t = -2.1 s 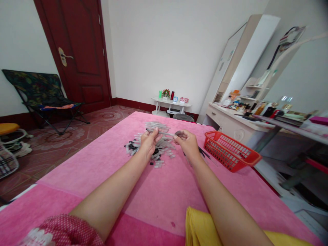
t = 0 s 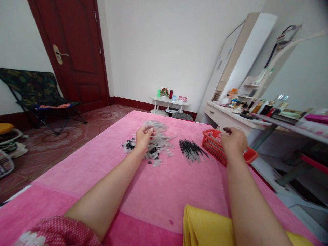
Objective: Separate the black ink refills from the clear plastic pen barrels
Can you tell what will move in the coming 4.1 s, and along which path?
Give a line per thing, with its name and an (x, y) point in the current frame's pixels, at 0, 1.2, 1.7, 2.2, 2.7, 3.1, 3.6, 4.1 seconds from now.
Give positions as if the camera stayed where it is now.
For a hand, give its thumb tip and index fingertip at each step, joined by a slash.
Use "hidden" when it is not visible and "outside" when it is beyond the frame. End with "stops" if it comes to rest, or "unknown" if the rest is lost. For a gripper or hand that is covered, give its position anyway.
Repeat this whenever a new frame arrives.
clear plastic pen barrel: hidden (175, 138) (170, 137) (151, 132) (150, 134) (152, 134) (161, 136) (149, 134)
black ink refill: hidden hidden hidden (183, 145) (174, 135) (171, 137) (172, 136) hidden
left hand: (155, 129)/(153, 128) (162, 135)/(163, 130) (167, 136)/(167, 134) (159, 129)/(156, 131) (152, 126)/(151, 129) (153, 127)/(153, 129) (165, 132)/(162, 134) (149, 127)/(148, 127)

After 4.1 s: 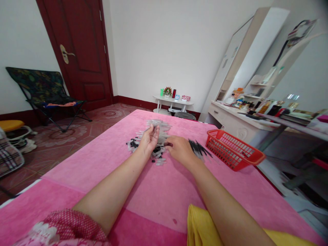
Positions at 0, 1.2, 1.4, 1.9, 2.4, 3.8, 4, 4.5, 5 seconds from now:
clear plastic pen barrel: (153, 133) (156, 135) (157, 134) (164, 133) (165, 133) stops
small pen tip: hidden (162, 152) (168, 142) (176, 132) (175, 132) (176, 134) hidden hidden hidden
left hand: (153, 126)/(153, 126) (158, 127)/(157, 128) (159, 127)/(157, 129) (165, 127)/(159, 132) (165, 128)/(159, 132) (168, 129)/(164, 130) stops
right hand: (168, 146)/(165, 146) (163, 154)/(161, 153) (169, 144)/(166, 141) (178, 134)/(177, 131) (178, 134)/(176, 132) (178, 132)/(178, 139) stops

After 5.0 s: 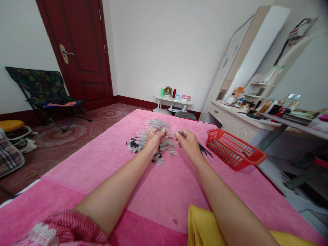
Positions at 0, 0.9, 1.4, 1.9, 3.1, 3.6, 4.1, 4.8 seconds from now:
clear plastic pen barrel: (167, 133) (174, 129) (184, 133) (177, 136) (155, 124) (155, 125) (155, 125) (167, 132)
clear pen cap: hidden hidden hidden hidden (173, 153) (172, 151) (174, 138) (175, 135)
left hand: (168, 129)/(164, 130) (173, 131)/(173, 136) (163, 133)/(163, 134) (169, 140)/(170, 137) (164, 127)/(161, 130) (165, 127)/(161, 130) (165, 127)/(161, 130) (169, 129)/(165, 130)
right hand: (177, 132)/(177, 139) (180, 130)/(179, 129) (187, 129)/(188, 129) (185, 129)/(184, 131) (175, 155)/(173, 154) (175, 153)/(172, 152) (175, 141)/(172, 136) (177, 138)/(172, 135)

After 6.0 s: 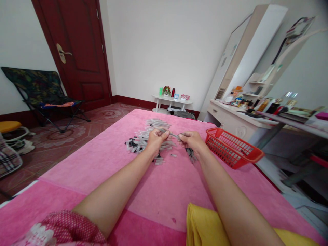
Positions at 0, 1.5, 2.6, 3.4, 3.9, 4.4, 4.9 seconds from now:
clear plastic pen barrel: hidden (171, 144) (175, 144) (166, 135) (159, 130) (152, 131) (161, 130)
black ink refill: hidden hidden hidden hidden (184, 144) (175, 132) (184, 126)
left hand: (172, 132)/(168, 131) (167, 145)/(170, 142) (167, 145)/(170, 139) (169, 136)/(171, 133) (165, 130)/(163, 129) (153, 126)/(153, 128) (161, 131)/(164, 128)
right hand: (178, 135)/(178, 139) (178, 151)/(174, 148) (185, 147)/(185, 146) (188, 144)/(190, 144) (188, 149)/(190, 148) (183, 139)/(181, 140) (195, 128)/(192, 128)

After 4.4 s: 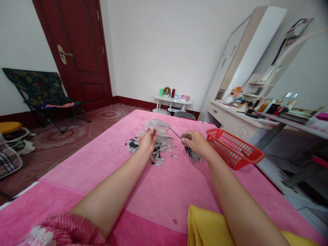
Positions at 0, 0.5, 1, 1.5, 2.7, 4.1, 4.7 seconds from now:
clear plastic pen barrel: (153, 132) (162, 131) (164, 133) (166, 137) (162, 131) (168, 135) (170, 137)
black ink refill: (175, 133) (185, 127) (184, 131) (183, 135) hidden hidden hidden
small pen tip: hidden hidden hidden hidden (161, 155) (180, 135) (179, 136)
left hand: (153, 127)/(153, 128) (161, 132)/(165, 129) (162, 136)/(167, 133) (163, 139)/(170, 136) (161, 133)/(164, 130) (165, 138)/(170, 135) (166, 140)/(171, 137)
right hand: (183, 140)/(181, 141) (196, 129)/(192, 128) (196, 131)/(193, 131) (194, 134)/(190, 134) (163, 156)/(160, 155) (182, 136)/(178, 134) (180, 137)/(178, 135)

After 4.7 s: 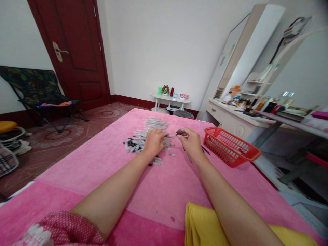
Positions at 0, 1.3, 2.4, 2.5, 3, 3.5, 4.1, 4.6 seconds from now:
clear plastic pen barrel: (168, 135) (169, 137) (169, 137) (169, 137) (171, 137) (170, 133) (161, 125) (152, 124)
clear pen cap: hidden hidden hidden hidden hidden hidden (154, 162) (172, 138)
left hand: (164, 138)/(169, 135) (164, 138)/(170, 136) (164, 139)/(171, 137) (164, 139)/(171, 137) (166, 139)/(172, 137) (164, 136)/(170, 133) (162, 130)/(162, 126) (160, 126)/(158, 126)
right hand: (179, 135)/(176, 134) (178, 134)/(179, 141) (177, 134)/(179, 139) (177, 135)/(180, 141) (179, 132)/(180, 142) (177, 132)/(178, 142) (156, 166)/(154, 164) (171, 140)/(170, 139)

